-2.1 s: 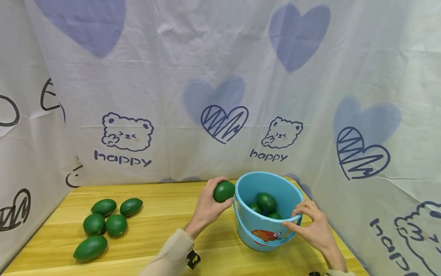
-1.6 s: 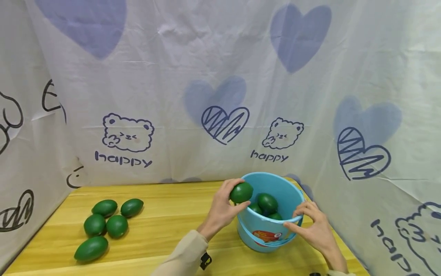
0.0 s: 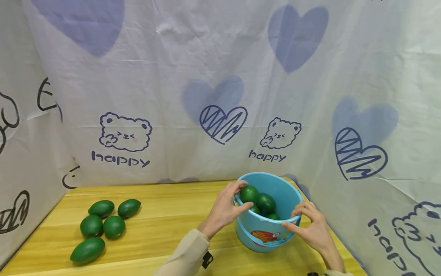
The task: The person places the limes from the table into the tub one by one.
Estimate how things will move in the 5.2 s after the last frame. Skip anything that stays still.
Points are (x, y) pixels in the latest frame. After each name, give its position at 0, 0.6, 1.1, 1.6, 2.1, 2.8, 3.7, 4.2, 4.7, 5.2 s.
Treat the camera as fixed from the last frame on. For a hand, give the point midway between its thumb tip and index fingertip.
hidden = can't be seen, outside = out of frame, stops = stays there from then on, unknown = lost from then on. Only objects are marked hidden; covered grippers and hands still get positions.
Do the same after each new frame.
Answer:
left hand: (247, 190) (247, 192) (248, 193) (243, 193) (232, 193) (206, 193) (165, 189) (149, 196) (141, 199) (141, 199)

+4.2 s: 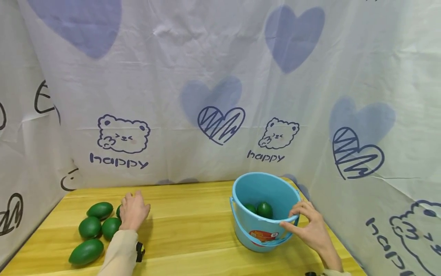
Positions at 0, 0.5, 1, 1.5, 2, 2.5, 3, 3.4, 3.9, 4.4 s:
green lime: (124, 209) hidden hidden hidden hidden (161, 209) (177, 203) (192, 195) (211, 188) (228, 188)
left hand: (148, 198) (139, 201) (140, 201) (149, 201) (159, 204) (170, 212) (186, 202) (200, 192) (218, 185) (231, 182)

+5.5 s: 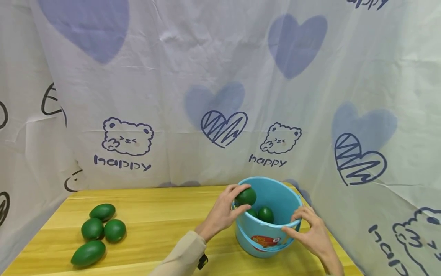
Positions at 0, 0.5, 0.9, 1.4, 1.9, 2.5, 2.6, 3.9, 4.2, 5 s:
left hand: (248, 192) (246, 193) (246, 195) (237, 202) (217, 204) (189, 213) (186, 213) (115, 226) (113, 232) (114, 250)

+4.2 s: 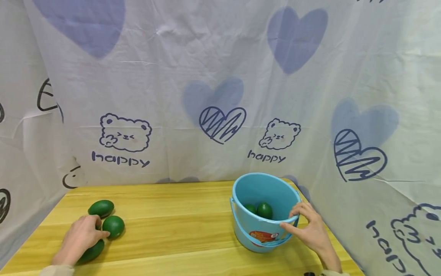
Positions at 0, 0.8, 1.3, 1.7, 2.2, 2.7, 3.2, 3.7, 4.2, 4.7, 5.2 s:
green lime: (92, 251) (88, 257) (102, 242) (112, 238) (142, 225) (165, 217) (193, 202) (212, 192) (232, 192) (242, 194) (244, 194)
left hand: (111, 228) (112, 246) (120, 238) (131, 236) (155, 225) (176, 216) (201, 199) (220, 187) (238, 188) (247, 189) (248, 189)

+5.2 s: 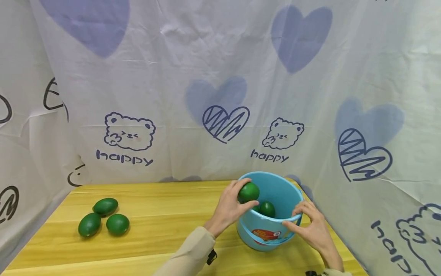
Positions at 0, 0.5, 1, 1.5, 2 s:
left hand: (251, 188) (251, 190) (251, 192) (236, 193) (216, 188)

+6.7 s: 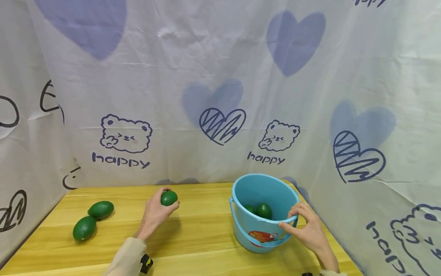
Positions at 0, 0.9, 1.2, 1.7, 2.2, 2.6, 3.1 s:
green lime: (169, 199) (207, 194) (216, 190) (236, 189) (246, 191) (246, 192) (249, 203)
left hand: (176, 193) (213, 189) (221, 185) (240, 184) (248, 187) stops

